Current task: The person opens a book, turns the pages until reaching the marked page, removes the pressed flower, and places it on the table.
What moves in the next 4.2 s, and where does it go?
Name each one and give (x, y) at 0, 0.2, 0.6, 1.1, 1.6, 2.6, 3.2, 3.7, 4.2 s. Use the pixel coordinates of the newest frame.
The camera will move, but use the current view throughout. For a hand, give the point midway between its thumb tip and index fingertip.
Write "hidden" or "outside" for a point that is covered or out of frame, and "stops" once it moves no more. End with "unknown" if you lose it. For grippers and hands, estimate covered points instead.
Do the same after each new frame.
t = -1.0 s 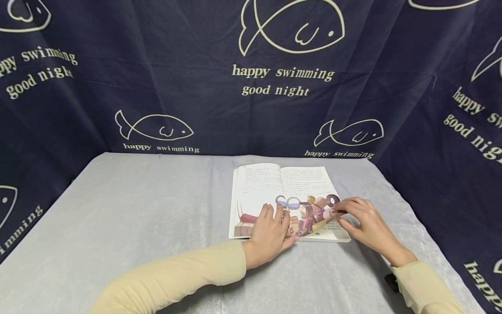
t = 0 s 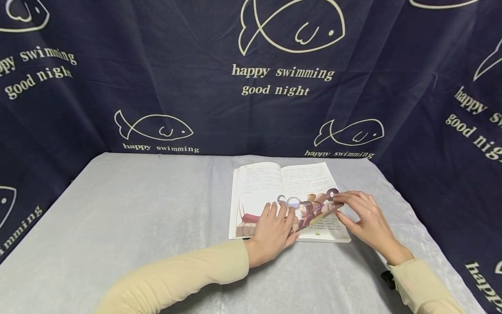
left hand: (300, 222) (304, 220) (308, 219) (308, 223) (302, 220) (295, 222) (291, 219) (293, 220) (289, 225)
right hand: (340, 206) (342, 204) (344, 202) (342, 209) (337, 220) (336, 228) (336, 230) (337, 233) (338, 233)

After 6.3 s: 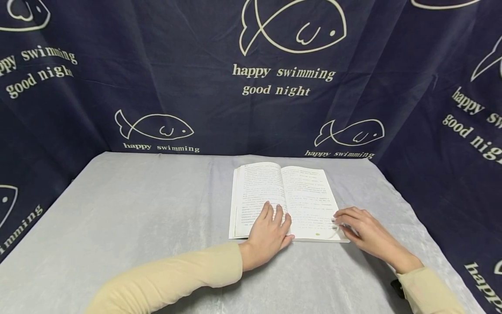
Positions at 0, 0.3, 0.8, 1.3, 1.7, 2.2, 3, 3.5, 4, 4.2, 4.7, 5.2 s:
left hand: (295, 227) (295, 226) (297, 226) (299, 226) (302, 223) (304, 216) (304, 215) (300, 217) (297, 219) (295, 220) (292, 222) unknown
right hand: (344, 226) (346, 227) (346, 220) (344, 213) (344, 209) (345, 204) (339, 206) (334, 206) (328, 201) (326, 199) (321, 195) (318, 195)

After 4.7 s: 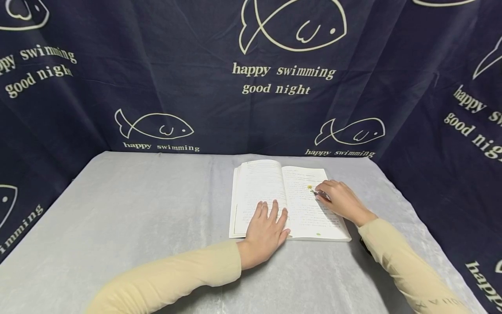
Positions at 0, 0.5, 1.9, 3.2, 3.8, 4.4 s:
small yellow pressed flower: (312, 189) (313, 190) (312, 189) (314, 189) (325, 188) (338, 187)
right hand: (322, 195) (319, 194) (319, 193) (324, 190) (334, 188) (349, 188)

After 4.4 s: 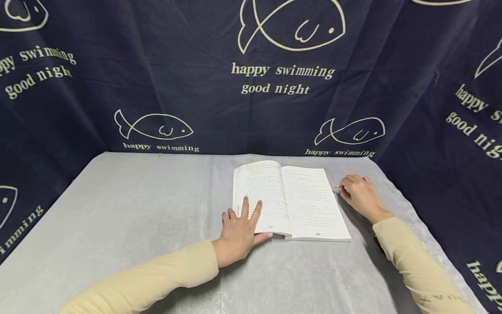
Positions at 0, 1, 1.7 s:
small yellow pressed flower: (336, 188) (346, 192) (346, 195)
left hand: (272, 218) (268, 214) (275, 199)
right hand: (349, 188) (358, 193) (357, 199)

